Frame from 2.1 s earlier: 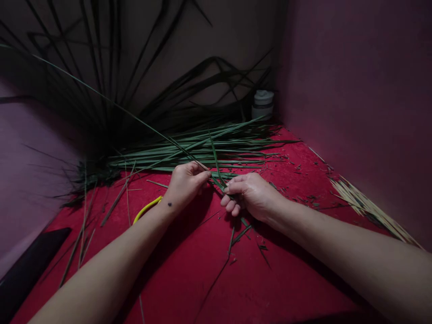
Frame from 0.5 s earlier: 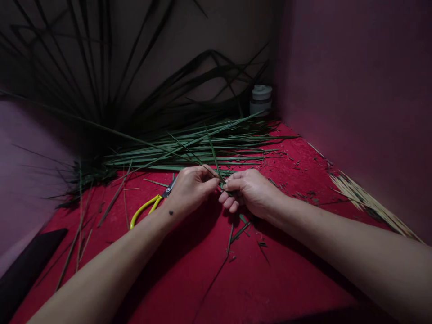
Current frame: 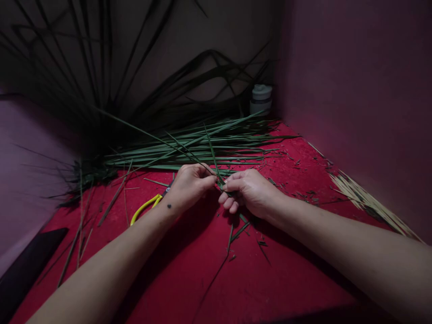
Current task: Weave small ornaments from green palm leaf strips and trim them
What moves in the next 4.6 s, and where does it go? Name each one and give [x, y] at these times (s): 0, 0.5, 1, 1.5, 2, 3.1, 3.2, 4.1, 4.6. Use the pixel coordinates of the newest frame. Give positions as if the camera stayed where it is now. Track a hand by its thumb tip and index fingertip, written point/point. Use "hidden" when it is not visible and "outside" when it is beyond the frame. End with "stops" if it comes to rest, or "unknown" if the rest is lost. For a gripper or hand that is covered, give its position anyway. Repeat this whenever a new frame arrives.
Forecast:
left hand: [217, 178]/[217, 181] [212, 173]/[211, 175] [213, 169]/[210, 176] [220, 186]/[222, 187] [218, 183]/[219, 185] [213, 171]/[216, 172] [213, 174]/[217, 177] [212, 182]/[212, 181] [213, 184]/[212, 182]
right hand: [224, 190]/[224, 191] [224, 192]/[223, 191] [224, 193]/[222, 192] [224, 192]/[222, 195] [224, 193]/[223, 194] [223, 194]/[220, 192] [223, 194]/[220, 193] [226, 193]/[219, 182] [223, 187]/[221, 186]

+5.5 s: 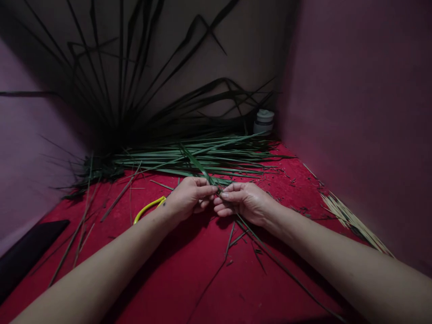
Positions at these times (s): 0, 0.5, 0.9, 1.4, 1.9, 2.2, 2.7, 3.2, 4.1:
left hand: [220, 188]/[211, 194] [219, 190]/[216, 191] [224, 193]/[222, 189] [220, 192]/[220, 188] [221, 194]/[222, 188] [223, 194]/[223, 188] [229, 191]/[225, 195] [224, 192]/[227, 193] [224, 188]/[227, 184]

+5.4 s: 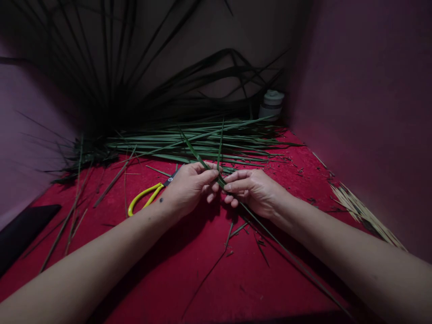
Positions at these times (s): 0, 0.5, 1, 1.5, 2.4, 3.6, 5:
left hand: [222, 171]/[223, 173] [222, 172]/[223, 172] [222, 172]/[223, 174] [223, 180]/[229, 167] [223, 168]/[221, 168] [218, 172]/[218, 175] [216, 161]/[213, 168]
right hand: [225, 188]/[226, 182] [225, 187]/[222, 184] [224, 189]/[223, 184] [230, 184]/[227, 177] [231, 182]/[232, 175] [225, 191]/[221, 187] [227, 183]/[228, 178]

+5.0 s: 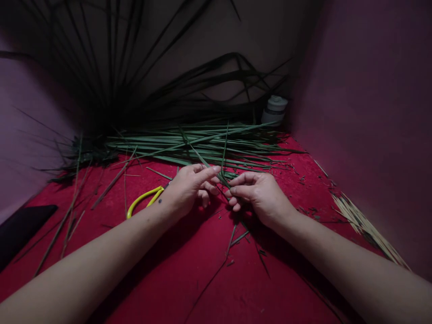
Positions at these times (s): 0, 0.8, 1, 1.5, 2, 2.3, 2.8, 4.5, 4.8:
left hand: [220, 167]/[216, 174] [223, 178]/[221, 176] [224, 178]/[222, 177] [223, 182]/[225, 179] [229, 191]/[228, 191] [229, 194]/[227, 196] [219, 170]/[215, 171] [185, 153]/[185, 157] [194, 160]/[199, 141]
right hand: [230, 190]/[231, 184] [233, 193]/[231, 185] [232, 194]/[229, 187] [229, 193]/[229, 189] [226, 196]/[226, 191] [226, 200]/[228, 199] [226, 196]/[230, 194] [229, 189]/[232, 188] [228, 191]/[231, 190]

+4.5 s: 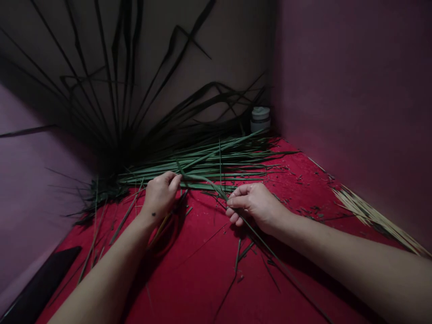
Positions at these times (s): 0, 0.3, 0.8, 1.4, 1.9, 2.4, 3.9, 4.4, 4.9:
partly woven green palm leaf ornament: [222, 193] [223, 195] [220, 201] [227, 188] [226, 188] [224, 188] [225, 189] [226, 188] [230, 186]
left hand: [184, 178]/[184, 180] [193, 181]/[194, 164] [193, 177]/[199, 176] [180, 190]/[181, 188] [214, 192]/[215, 191] [221, 192]/[220, 189] [219, 192]/[215, 195] [227, 190]/[224, 175] [231, 197]/[225, 176]
right hand: [228, 204]/[230, 202] [228, 205]/[230, 204] [226, 210]/[228, 209] [230, 193]/[232, 192] [228, 195]/[231, 194] [230, 197]/[231, 197] [230, 194]/[231, 197] [228, 193]/[232, 195] [231, 188]/[234, 189]

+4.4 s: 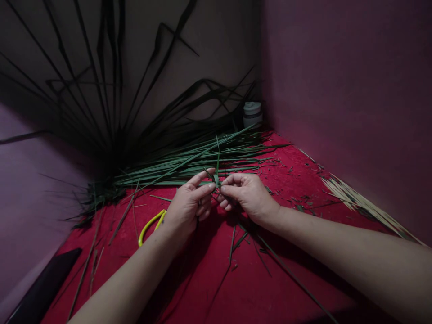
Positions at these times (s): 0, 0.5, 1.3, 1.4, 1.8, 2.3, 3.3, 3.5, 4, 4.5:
partly woven green palm leaf ornament: [217, 184] [222, 181] [224, 176] [221, 179] stops
left hand: [218, 185]/[216, 171] [222, 191]/[217, 172] [209, 185]/[211, 181] [219, 180]/[219, 179] [223, 183]/[222, 187] [224, 188]/[221, 184] [224, 182]/[219, 181] [225, 183]/[218, 183] [224, 184]/[219, 181] [223, 186]/[222, 179]
right hand: [219, 188]/[223, 190] [222, 183]/[226, 184] [226, 177]/[228, 176] [224, 179]/[228, 179] [221, 184]/[225, 184] [221, 189]/[225, 185] stops

